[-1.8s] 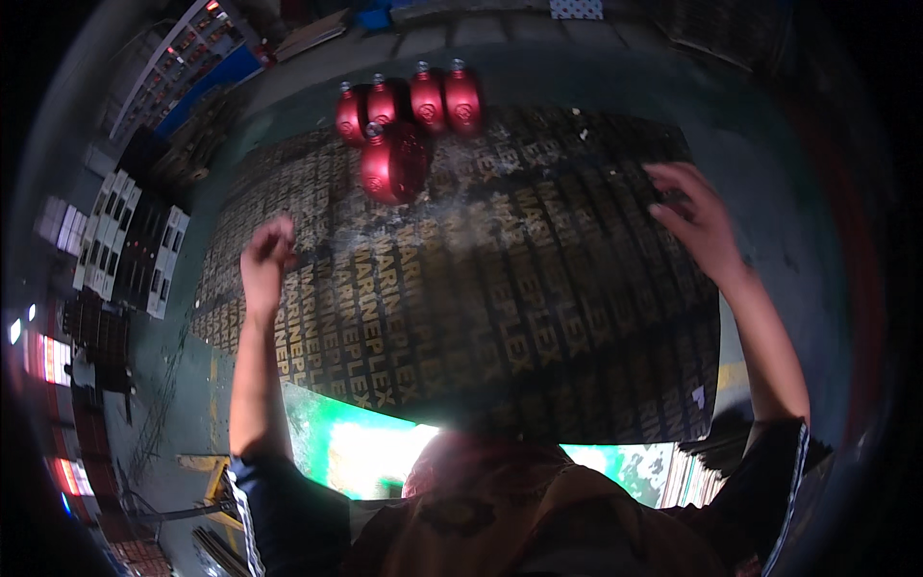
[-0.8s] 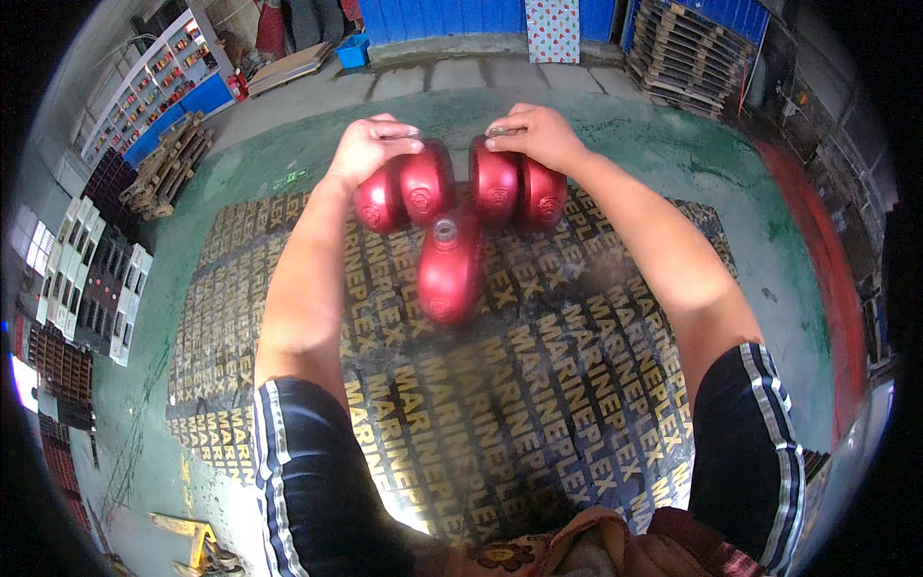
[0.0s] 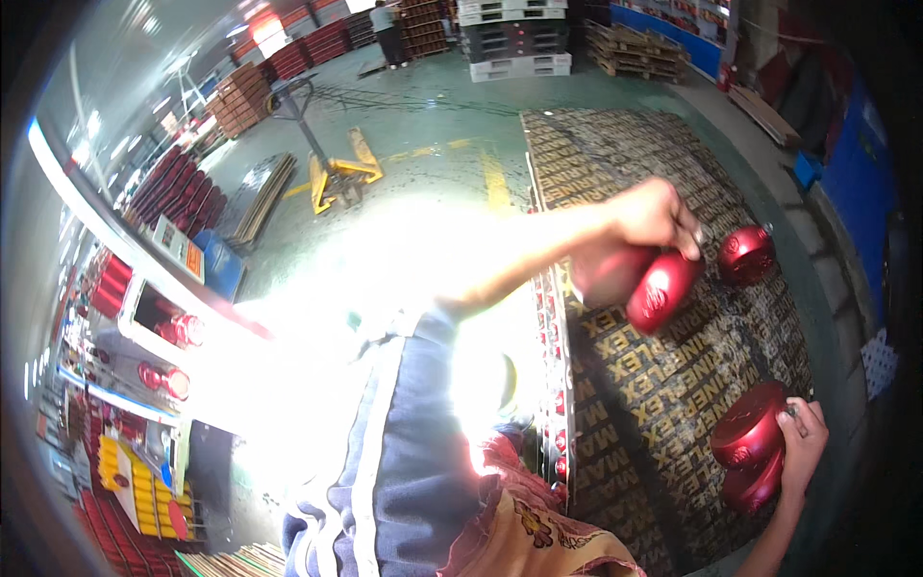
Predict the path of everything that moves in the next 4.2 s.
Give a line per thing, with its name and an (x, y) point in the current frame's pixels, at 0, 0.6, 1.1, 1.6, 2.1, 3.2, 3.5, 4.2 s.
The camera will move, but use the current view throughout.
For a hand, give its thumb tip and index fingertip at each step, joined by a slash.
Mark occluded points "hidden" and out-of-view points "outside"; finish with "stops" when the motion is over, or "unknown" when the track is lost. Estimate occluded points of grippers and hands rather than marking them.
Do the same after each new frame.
round red bottle: (609, 274) (630, 321) (659, 271) (517, 302) (433, 305) (225, 410) (178, 347) (220, 311)
round red bottle: (663, 293) (678, 355) (711, 398) stops
round red bottle: (753, 480) (740, 481) (737, 492) (686, 555) (505, 340) (389, 473) (270, 403) (258, 323)
left hand: (693, 256)/(697, 239) (712, 327)/(722, 301) (658, 300)/(681, 269) (490, 284)/(501, 250) (427, 308)/(448, 308) (204, 399)/(215, 383) (172, 347)/(165, 331) (227, 319)/(222, 300)
right hand: (785, 421)/(789, 410) (781, 424)/(792, 406) (745, 466)/(781, 440) outside/(747, 538) (537, 348)/(502, 312) (416, 473)/(405, 454) (281, 396)/(297, 374) (264, 329)/(259, 308)

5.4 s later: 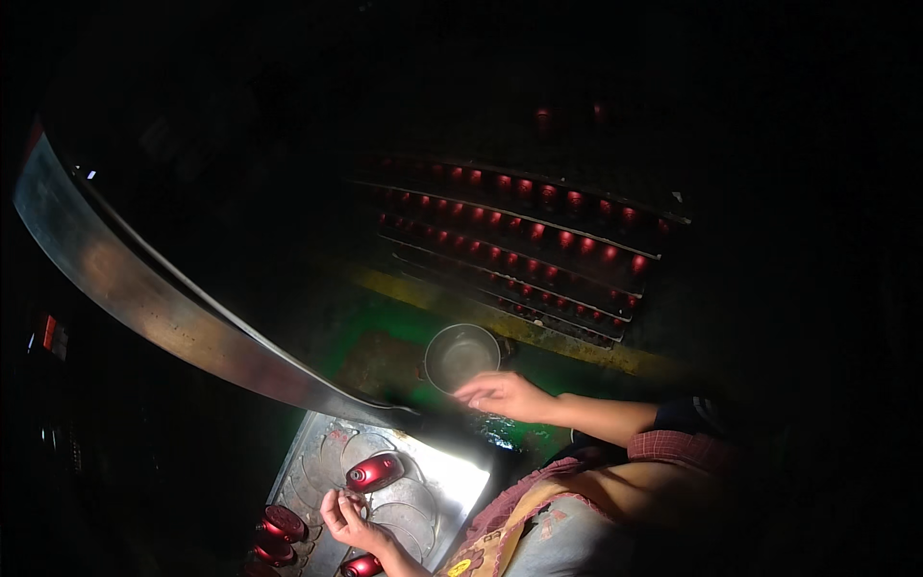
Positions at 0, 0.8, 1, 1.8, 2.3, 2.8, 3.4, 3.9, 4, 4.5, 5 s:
round red bottle: (600, 114) (600, 114) (603, 114) (594, 151) (462, 210) (517, 273) (474, 480) (364, 555) (352, 556) (248, 534) (256, 568)
round red bottle: (497, 100) (497, 100) (518, 81) (420, 187) (390, 290) (451, 350) outside (254, 566) (254, 567) outside outside
left hand: (339, 496)/(332, 489) (516, 84)/(515, 69) (527, 87)/(525, 71) (400, 169)/(403, 166) (408, 309)/(420, 304) (449, 379)/(455, 369) outside (262, 560)/(241, 557) (262, 560)/(242, 557) outside (395, 561)/(382, 554)
right hand: (474, 405)/(456, 394) (599, 118)/(602, 100) (592, 118)/(596, 100) (622, 126)/(603, 120) (477, 199)/(449, 204) (525, 264)/(490, 277) (487, 444)/(459, 430) (388, 534)/(374, 510) (379, 536)/(362, 514) (266, 531)/(246, 526) (377, 534)/(350, 535)

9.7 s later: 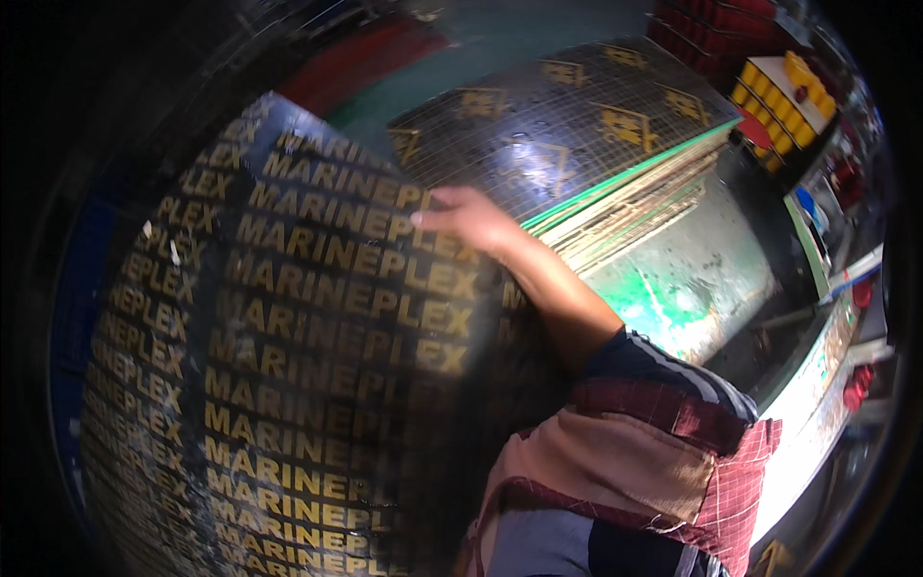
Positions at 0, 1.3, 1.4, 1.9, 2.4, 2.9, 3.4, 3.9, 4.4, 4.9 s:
dark plywood sheet with yellow lettering: (296, 368) outside (285, 573) (309, 570) outside outside hidden hidden hidden hidden
left hand: (280, 521)/(285, 504) outside outside (315, 572)/(311, 565) outside outside outside unknown
right hand: (415, 216)/(412, 207) outside/(465, 567) (487, 562)/(479, 550) (533, 493)/(528, 483) outside outside outside unknown

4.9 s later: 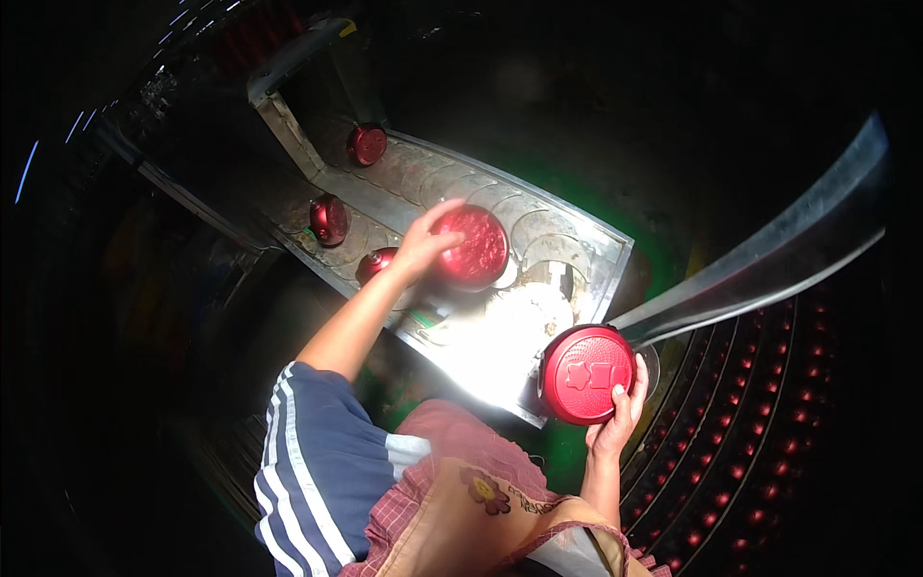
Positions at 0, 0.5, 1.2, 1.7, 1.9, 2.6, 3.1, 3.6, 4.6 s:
round red bottle: (469, 247) (450, 172) (434, 173) (434, 173) (434, 173) (434, 173) (434, 173) (434, 173) hidden
round red bottle: (588, 374) (496, 180) (480, 187) (480, 187) (480, 187) (480, 187) (480, 187) (480, 187) hidden
round red bottle: (777, 537) (777, 537) (777, 537) (758, 532) (750, 529) (718, 350) (617, 425) (370, 248) (429, 288)
round red bottle: (762, 558) (762, 558) (762, 558) (732, 562) (712, 576) (745, 410) (703, 469) (434, 277) (462, 303)
left hand: (462, 242)/(466, 208) (466, 191)/(469, 162) (681, 482)/(704, 479) (739, 538)/(761, 540) (733, 532)/(761, 523) (711, 340)/(724, 361) (618, 400)/(633, 387) (369, 257)/(362, 224) (597, 409)/(605, 397)
right hand: (618, 387)/(637, 353) (491, 201)/(493, 172) (679, 570)/(698, 573) (732, 553)/(747, 557) outside (755, 427)/(760, 396) (716, 477)/(718, 443) (429, 284)/(438, 258) (685, 484)/(696, 470)

